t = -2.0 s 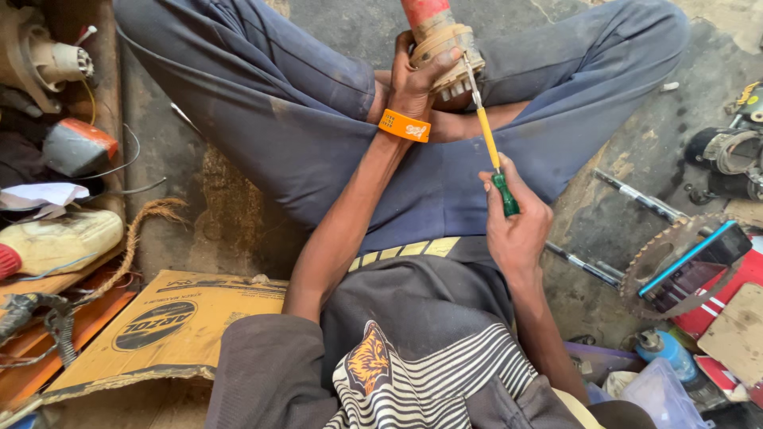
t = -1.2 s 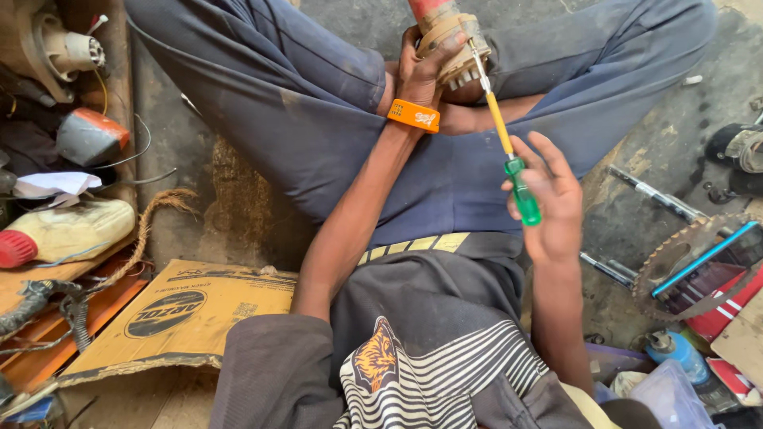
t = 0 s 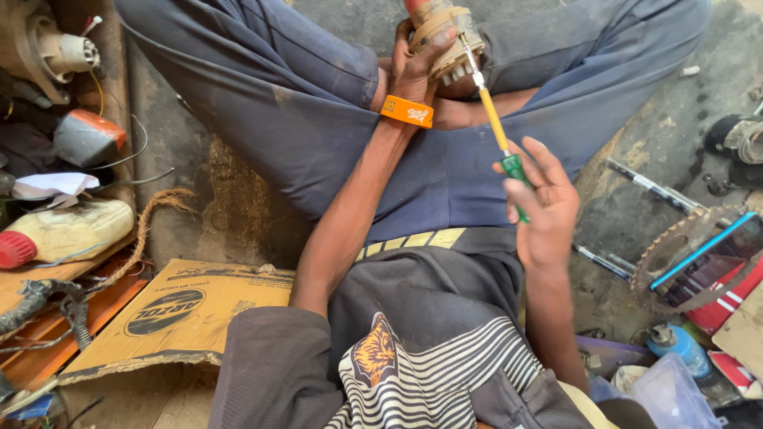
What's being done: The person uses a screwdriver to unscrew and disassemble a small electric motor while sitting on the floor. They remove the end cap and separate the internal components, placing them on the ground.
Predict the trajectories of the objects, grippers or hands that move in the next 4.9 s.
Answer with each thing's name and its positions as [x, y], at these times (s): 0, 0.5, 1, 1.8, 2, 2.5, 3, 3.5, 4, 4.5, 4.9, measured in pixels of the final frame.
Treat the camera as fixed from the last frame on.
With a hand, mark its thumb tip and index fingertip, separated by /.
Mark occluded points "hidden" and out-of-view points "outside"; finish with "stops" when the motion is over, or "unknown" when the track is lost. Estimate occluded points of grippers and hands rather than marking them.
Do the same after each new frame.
green-handled screwdriver with yellow shaft: [502, 141] [495, 133] [496, 133] [490, 133] [485, 135] [489, 127] [491, 133] [491, 136] [494, 140] [501, 137] [500, 137]
right hand: [510, 182]/[526, 137] [501, 182]/[519, 143] [501, 180]/[513, 140] [493, 178]/[504, 149] [486, 185]/[507, 146] [489, 181]/[508, 143] [495, 183]/[513, 147] [501, 179]/[491, 148] [524, 177]/[510, 151] [545, 167]/[503, 154] [504, 182]/[522, 137]

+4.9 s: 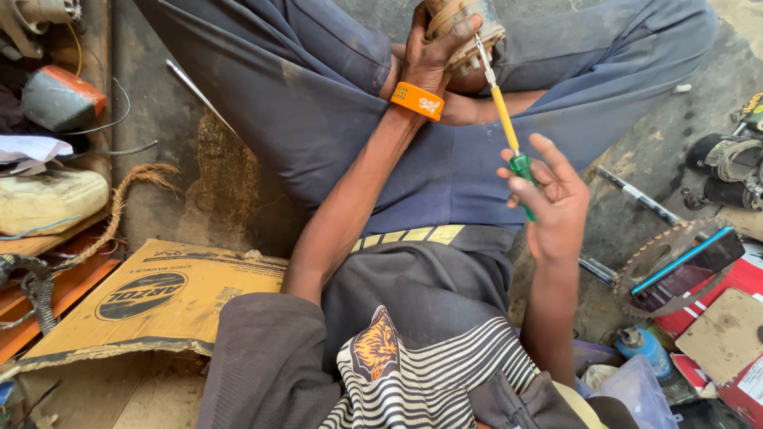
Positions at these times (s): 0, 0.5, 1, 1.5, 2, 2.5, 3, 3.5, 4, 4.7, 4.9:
small beige and red electric motor: [463, 23] [463, 24] [462, 27] [468, 28] [468, 22] [463, 21] [464, 22] [465, 23] [466, 24] [468, 26] [481, 32]
left hand: [471, 26]/outside [469, 26]/[454, 2] [471, 27]/[456, 4] [474, 28]/[463, 4] [473, 27]/[461, 1] [472, 27]/[460, 1] [472, 25]/[458, 0] [471, 26]/[458, 1] [470, 21]/outside [473, 26]/outside [482, 32]/[474, 3]
right hand: [512, 182]/[531, 137] [511, 187]/[531, 145] [508, 173]/[527, 138] [517, 176]/[491, 159] [540, 167]/[514, 148] [560, 171]/[520, 156] [556, 175]/[519, 157] [517, 178]/[542, 136] [514, 169]/[533, 134] [516, 166]/[532, 130] [530, 172]/[512, 144]

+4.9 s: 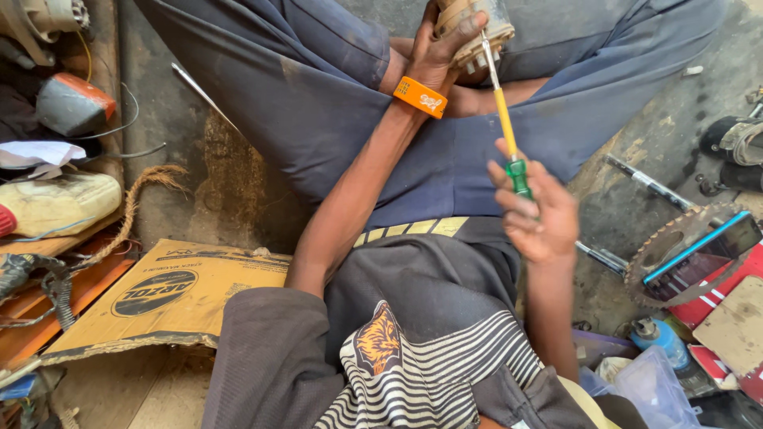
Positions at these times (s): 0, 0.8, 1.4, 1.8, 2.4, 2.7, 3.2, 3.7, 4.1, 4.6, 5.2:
green-handled screwdriver with yellow shaft: [508, 129] [502, 133] [515, 139] [516, 123] [510, 129] [528, 113] [512, 127] [525, 123] [494, 144] [502, 155] [498, 156]
small beige and red electric motor: [475, 23] [473, 25] [476, 29] [474, 25] [477, 27] [473, 29] [473, 32] [469, 32] [478, 39] [478, 62] [476, 69]
left hand: [474, 22]/outside [476, 23]/[470, 0] [486, 31]/[475, 4] [478, 20]/[467, 2] [487, 23]/[474, 4] [479, 21]/[464, 8] [478, 27]/[466, 10] [483, 26]/[461, 9] [464, 18]/[470, 9] [479, 38]/[493, 52] [463, 38]/[476, 48]
right hand: [529, 163]/[510, 135] [529, 177]/[506, 145] [548, 174]/[531, 147] [523, 160]/[532, 132] [514, 184]/[508, 150] [537, 166]/[554, 131] [524, 176]/[513, 146] [524, 177]/[548, 133] [517, 185]/[484, 178] [525, 191]/[494, 185] [520, 191]/[489, 185]

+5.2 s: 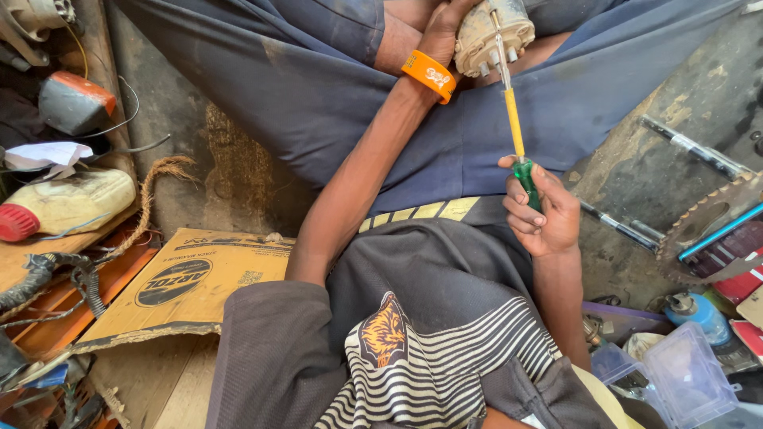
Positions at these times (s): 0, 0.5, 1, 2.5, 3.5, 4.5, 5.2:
green-handled screwdriver with yellow shaft: [516, 129] [523, 131] [538, 120] [541, 101] [520, 154] [557, 135] [535, 27]
small beige and red electric motor: [491, 29] [494, 31] [493, 28] [481, 27] [502, 56] [510, 23] outside
left hand: outside/[491, 4] [488, 3]/[493, 5] outside/[487, 10] outside/[476, 11] [513, 36]/[513, 38] [537, 8]/outside outside
right hand: [540, 167]/[506, 162] [550, 168]/[519, 167] [542, 163]/[553, 141] [546, 143]/[552, 100] [545, 190]/[518, 167] [589, 175]/[554, 151] [568, 53]/[537, 35]

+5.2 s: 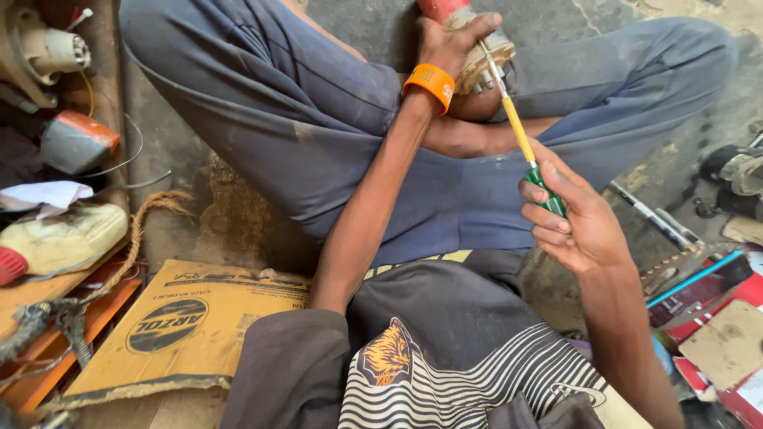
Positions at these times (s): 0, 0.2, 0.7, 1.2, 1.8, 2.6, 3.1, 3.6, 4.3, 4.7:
green-handled screwdriver with yellow shaft: [522, 136] [521, 131] [518, 131] [519, 123] [523, 146] [529, 141] [558, 145] [547, 164] [581, 132] [569, 72]
small beige and red electric motor: [471, 40] [469, 41] [472, 40] [478, 43] [481, 39] [478, 47] hidden hidden [486, 72] [499, 71]
left hand: [492, 16]/[471, 24] [489, 20]/[479, 28] [490, 17]/[465, 16] [491, 14]/[480, 12] [492, 12]/[453, 6] [490, 21]/[471, 24] unknown
right hand: [550, 168]/[523, 140] [552, 162]/[524, 137] [528, 169]/[522, 136] [527, 173]/[529, 126] [547, 190]/[532, 159] [547, 168]/[525, 159] [600, 185]/[601, 154] [566, 206]/[584, 191] [618, 152]/[693, 151] [588, 85]/[665, 38]

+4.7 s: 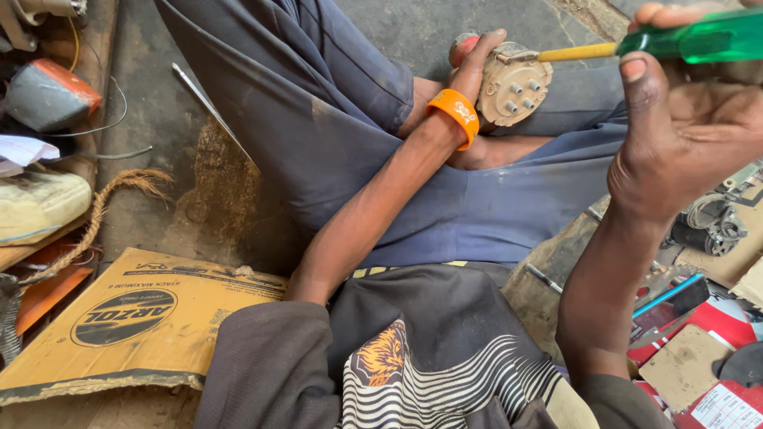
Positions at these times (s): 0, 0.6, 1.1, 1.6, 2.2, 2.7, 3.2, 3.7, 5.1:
green-handled screwdriver with yellow shaft: [608, 50] [611, 52] [605, 52] [610, 44] [614, 37] [616, 29] [612, 38] [614, 42] [523, 65]
small beige and red electric motor: [505, 80] [505, 70] [504, 68] [506, 68] [506, 67] [505, 66] [504, 68] [502, 68] [483, 83]
left hand: [496, 34]/[511, 52] [487, 27]/[509, 39] [484, 27]/[501, 37] [484, 26]/[499, 38] [483, 26]/[498, 37] [483, 25]/[508, 37] [482, 28]/[501, 39] [480, 28]/[501, 41] [493, 42]/[485, 63]
right hand: [625, 61]/[693, 24] [596, 56]/[636, 28] [573, 51]/[628, 12] [565, 50]/[617, 7] [557, 46]/[602, 5] [562, 36]/[605, 2] [560, 43]/[588, 21] [556, 49]/[595, 4] [521, 70]/[525, 61]

